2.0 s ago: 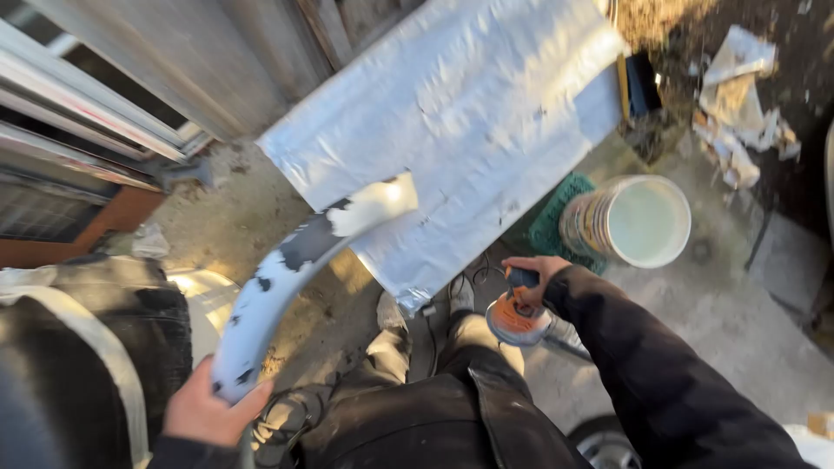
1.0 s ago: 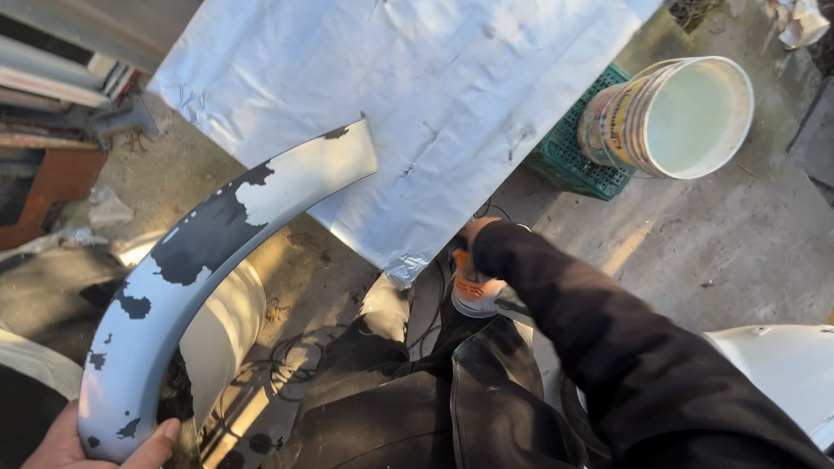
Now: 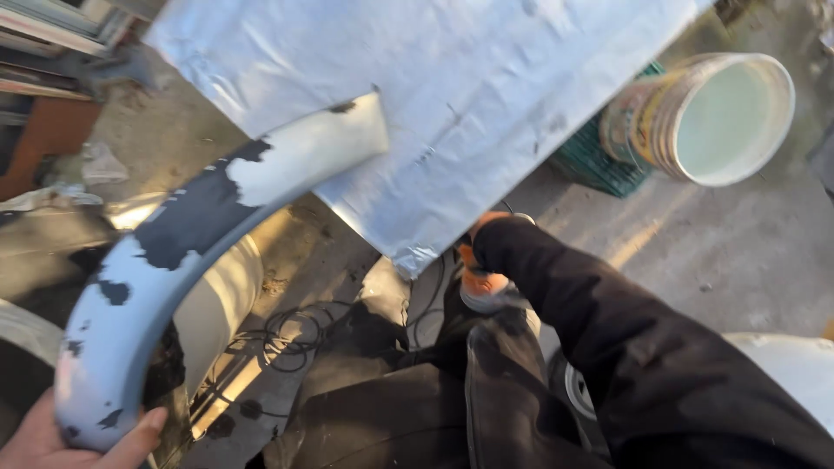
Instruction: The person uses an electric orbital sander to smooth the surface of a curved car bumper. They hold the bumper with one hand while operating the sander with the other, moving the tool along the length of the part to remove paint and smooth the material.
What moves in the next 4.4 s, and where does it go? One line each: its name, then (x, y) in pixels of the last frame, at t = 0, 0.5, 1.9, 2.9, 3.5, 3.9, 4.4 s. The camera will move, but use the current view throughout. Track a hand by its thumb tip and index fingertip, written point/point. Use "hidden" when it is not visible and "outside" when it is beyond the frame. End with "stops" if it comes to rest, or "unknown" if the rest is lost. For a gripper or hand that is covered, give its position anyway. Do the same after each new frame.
curved silver bumper piece with chipped paint: (190, 228) (175, 237) (443, 205) (485, 225) (477, 240) (464, 250) (460, 251)
orange and gray orbital sander: (482, 279) (538, 268) (755, 318) (680, 261) (644, 283) (610, 295) (615, 275)
left hand: (155, 422)/(126, 398) (145, 434)/(112, 377) (372, 335)/(353, 282) (441, 389)/(393, 276) (399, 378)/(386, 263) (394, 374)/(379, 272) (379, 373)/(375, 272)
right hand: (469, 232)/(452, 196) (541, 264)/(530, 218) (813, 339)/outside (718, 281)/(812, 171) (698, 289)/(806, 199) (664, 289)/(742, 220) (664, 281)/(779, 152)

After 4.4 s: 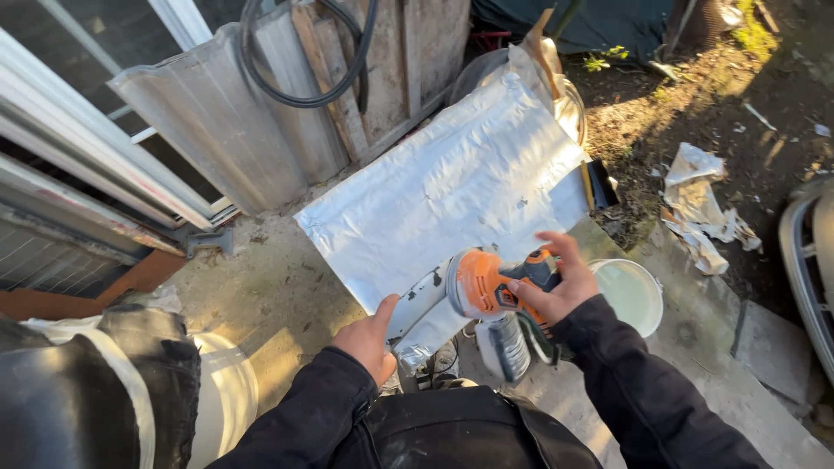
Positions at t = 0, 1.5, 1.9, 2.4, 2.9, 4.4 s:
curved silver bumper piece with chipped paint: (434, 287) (419, 277) (418, 293) (412, 298) (409, 299) (410, 307)
orange and gray orbital sander: (496, 285) (479, 273) (478, 278) (470, 282) (465, 293) (473, 296)
left hand: (383, 356)/(391, 294) (391, 350)/(382, 294) (392, 361)/(386, 308) (388, 362)/(375, 314) (384, 366)/(373, 314) (398, 376)/(381, 318)
right hand: (514, 286)/(539, 237) (489, 286)/(511, 235) (488, 290)/(510, 235) (480, 300)/(502, 241) (475, 316)/(495, 255) (485, 312)/(504, 244)

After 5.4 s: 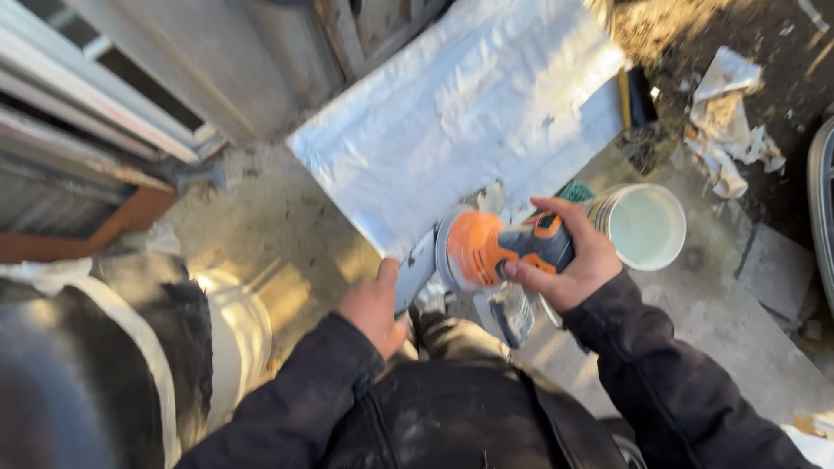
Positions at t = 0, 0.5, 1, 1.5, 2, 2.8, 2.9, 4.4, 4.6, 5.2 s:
curved silver bumper piece with chipped paint: (427, 251) (431, 250) (430, 245) (439, 231) (427, 240) (430, 242) (428, 235) (431, 258) (436, 256) (441, 250)
orange and gray orbital sander: (495, 249) (502, 245) (506, 227) (514, 228) (498, 232) (505, 231) (509, 228) (496, 230) (502, 225) (501, 218)
left hand: (399, 320)/(390, 265) (400, 320)/(393, 267) (411, 318)/(392, 264) (413, 311)/(394, 261) (398, 314)/(384, 264) (414, 319)/(390, 271) (417, 318)/(391, 268) (414, 325)/(399, 278) (411, 325)/(400, 283) (406, 329)/(400, 287)
right hand: (509, 268)/(537, 201) (516, 262)/(539, 199) (518, 245)/(544, 175) (529, 244)/(549, 182) (511, 252)/(530, 184) (518, 248)/(526, 179) (524, 249)/(529, 178) (508, 248)/(524, 151) (511, 238)/(525, 145) (515, 232)/(523, 144)

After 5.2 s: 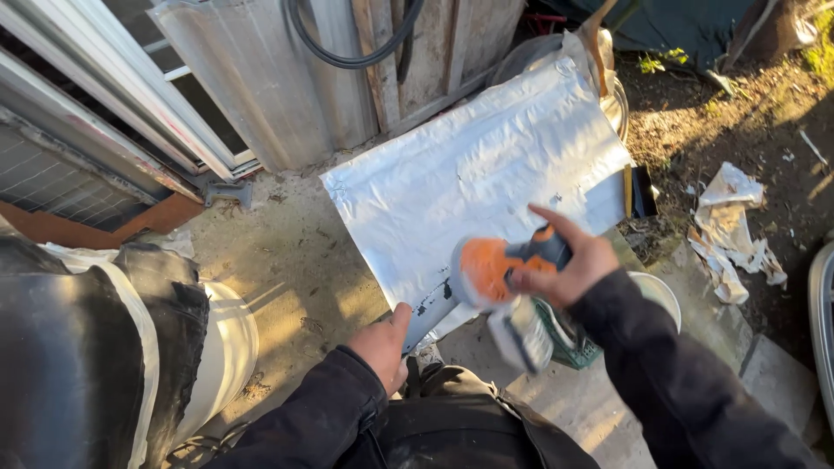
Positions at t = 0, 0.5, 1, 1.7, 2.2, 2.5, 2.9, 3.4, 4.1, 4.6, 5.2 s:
curved silver bumper piece with chipped paint: (443, 292) (431, 308) (444, 293) (444, 291) (422, 314) (438, 298) (433, 305) (423, 315) (425, 315) (436, 305) (431, 308)
orange and gray orbital sander: (503, 271) (489, 277) (504, 273) (505, 266) (479, 294) (493, 270) (489, 280) (477, 287) (476, 283) (492, 273) (489, 307)
right hand: (513, 285)/(531, 209) (502, 293)/(513, 206) (511, 280)/(532, 213) (517, 268)/(533, 203) (493, 311)/(509, 221) (504, 280)/(529, 234) (505, 278)/(517, 234) (491, 302)/(519, 256) (487, 295)/(515, 253) (501, 282)/(531, 253) (503, 326)/(526, 279)

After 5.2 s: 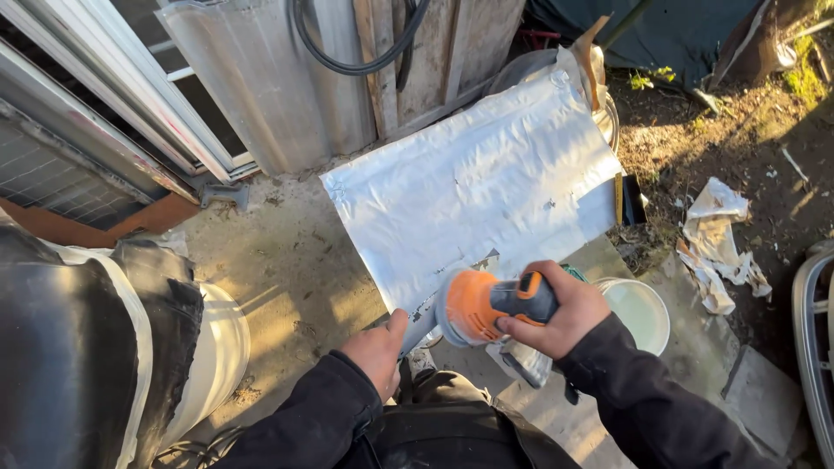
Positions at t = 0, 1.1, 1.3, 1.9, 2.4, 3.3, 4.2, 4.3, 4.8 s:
orange and gray orbital sander: (490, 306) (492, 293) (494, 293) (484, 297) (489, 298) (482, 301) (498, 272) (481, 294) (492, 299)
right hand: (503, 325)/(526, 279) (504, 313)/(527, 268) (508, 311)/(531, 267) (495, 317)/(522, 271) (502, 322)/(529, 275) (496, 323)/(519, 276) (507, 280)/(535, 246) (493, 308)/(517, 261) (506, 316)/(525, 270)

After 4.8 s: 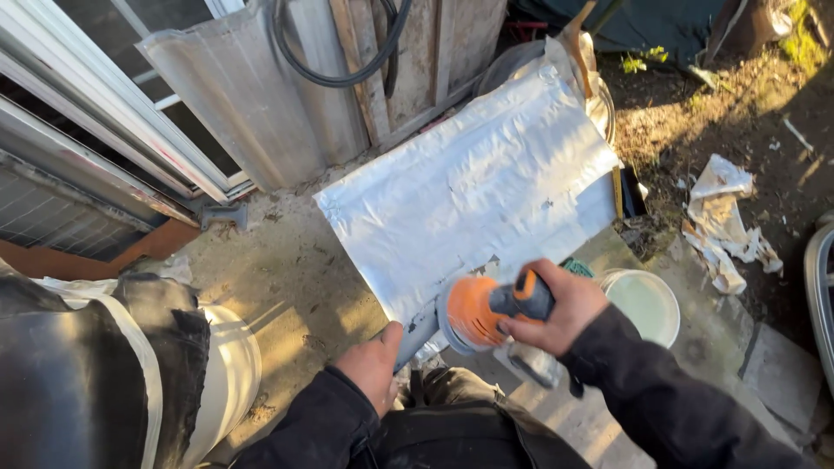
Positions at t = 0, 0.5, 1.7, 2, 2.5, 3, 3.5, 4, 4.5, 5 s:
orange and gray orbital sander: (490, 310) (492, 296) (498, 280) (487, 281) (489, 285) (489, 280) (479, 295) (496, 273) (492, 292) (506, 283)
right hand: (505, 327)/(523, 279) (505, 313)/(526, 266) (510, 290)/(533, 252) (499, 290)/(525, 250) (499, 298)/(525, 250) (501, 291)/(524, 250) (491, 309)/(515, 263) (506, 277)/(533, 243) (506, 301)/(529, 267) (520, 277)/(533, 257)

